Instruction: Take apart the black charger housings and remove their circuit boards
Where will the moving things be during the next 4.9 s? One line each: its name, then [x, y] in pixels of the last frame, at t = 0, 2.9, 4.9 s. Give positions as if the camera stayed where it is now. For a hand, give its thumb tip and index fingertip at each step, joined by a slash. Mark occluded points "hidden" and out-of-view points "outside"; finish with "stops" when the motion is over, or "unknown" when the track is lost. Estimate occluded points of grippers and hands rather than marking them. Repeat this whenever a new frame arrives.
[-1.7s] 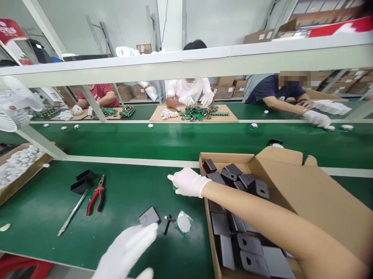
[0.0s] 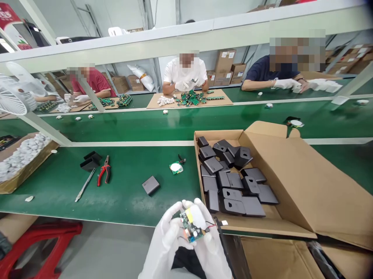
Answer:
black charger housing: [151, 185] [208, 253] [203, 259]
green circuit board with white pad and wired plug: [194, 222] [254, 247] hidden
left hand: [179, 218]/[182, 204] [223, 271]/[203, 219] [214, 275]/[194, 221]
right hand: [207, 230]/[197, 200] [252, 274]/[234, 218] unknown

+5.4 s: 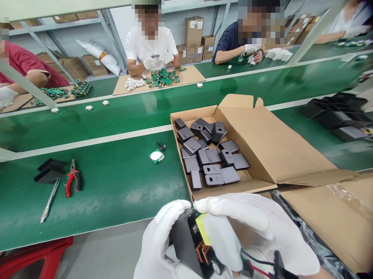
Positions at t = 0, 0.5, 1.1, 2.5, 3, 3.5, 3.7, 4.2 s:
green circuit board with white pad and wired plug: hidden [217, 244] [213, 243] hidden [212, 249] [211, 248] [211, 249] hidden
left hand: [202, 263]/[177, 209] [201, 269]/[178, 212] [202, 276]/[179, 211] [199, 265]/[181, 213] [196, 267]/[182, 213] [195, 269]/[180, 213] [196, 274]/[180, 213] [197, 278]/[179, 215]

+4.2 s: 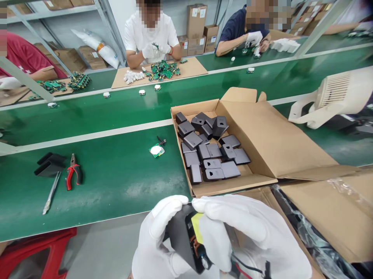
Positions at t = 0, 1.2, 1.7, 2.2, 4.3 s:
black charger housing: [182, 236] [180, 230] [177, 227] [177, 235] [178, 238]
green circuit board with white pad and wired plug: hidden hidden [199, 223] [205, 237] hidden
left hand: [196, 267]/[179, 208] [198, 245]/[181, 203] [194, 239]/[176, 199] [194, 259]/[174, 205] [198, 263]/[179, 205]

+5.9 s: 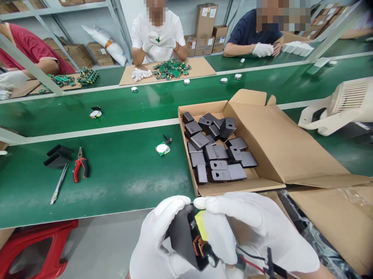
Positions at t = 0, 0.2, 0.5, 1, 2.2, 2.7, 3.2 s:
left hand: [199, 256]/[183, 205] [197, 257]/[181, 205] [199, 263]/[181, 207] [199, 263]/[180, 210] [196, 256]/[179, 209] [197, 261]/[179, 204] [201, 261]/[181, 207]

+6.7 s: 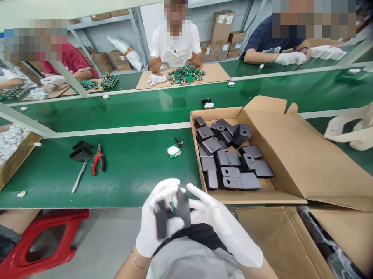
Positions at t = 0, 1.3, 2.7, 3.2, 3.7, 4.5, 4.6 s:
black charger housing: [181, 209] [193, 217] [225, 259] [215, 226] [209, 206] [205, 189] [205, 188]
green circuit board with white pad and wired plug: [173, 206] [184, 202] hidden hidden hidden hidden hidden
left hand: [180, 211]/[179, 187] [196, 202]/[187, 175] [202, 256]/[197, 244] unknown
right hand: [207, 205]/[187, 185] [203, 216]/[184, 194] [335, 257]/[318, 185] [349, 266]/[340, 195] [325, 257]/[297, 172] [205, 161]/[199, 180] [206, 161]/[201, 179]

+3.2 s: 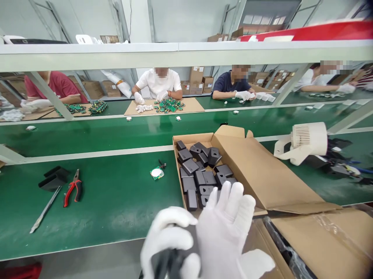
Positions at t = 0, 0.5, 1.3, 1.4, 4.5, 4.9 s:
black charger housing: [183, 233] [181, 219] [182, 205] [181, 205] hidden [189, 212]
right hand: [271, 251]/[259, 197] [254, 244]/[236, 183] [180, 179]/[176, 197] [181, 179]/[178, 196] [247, 233]/[228, 190] [201, 218]/[194, 191]

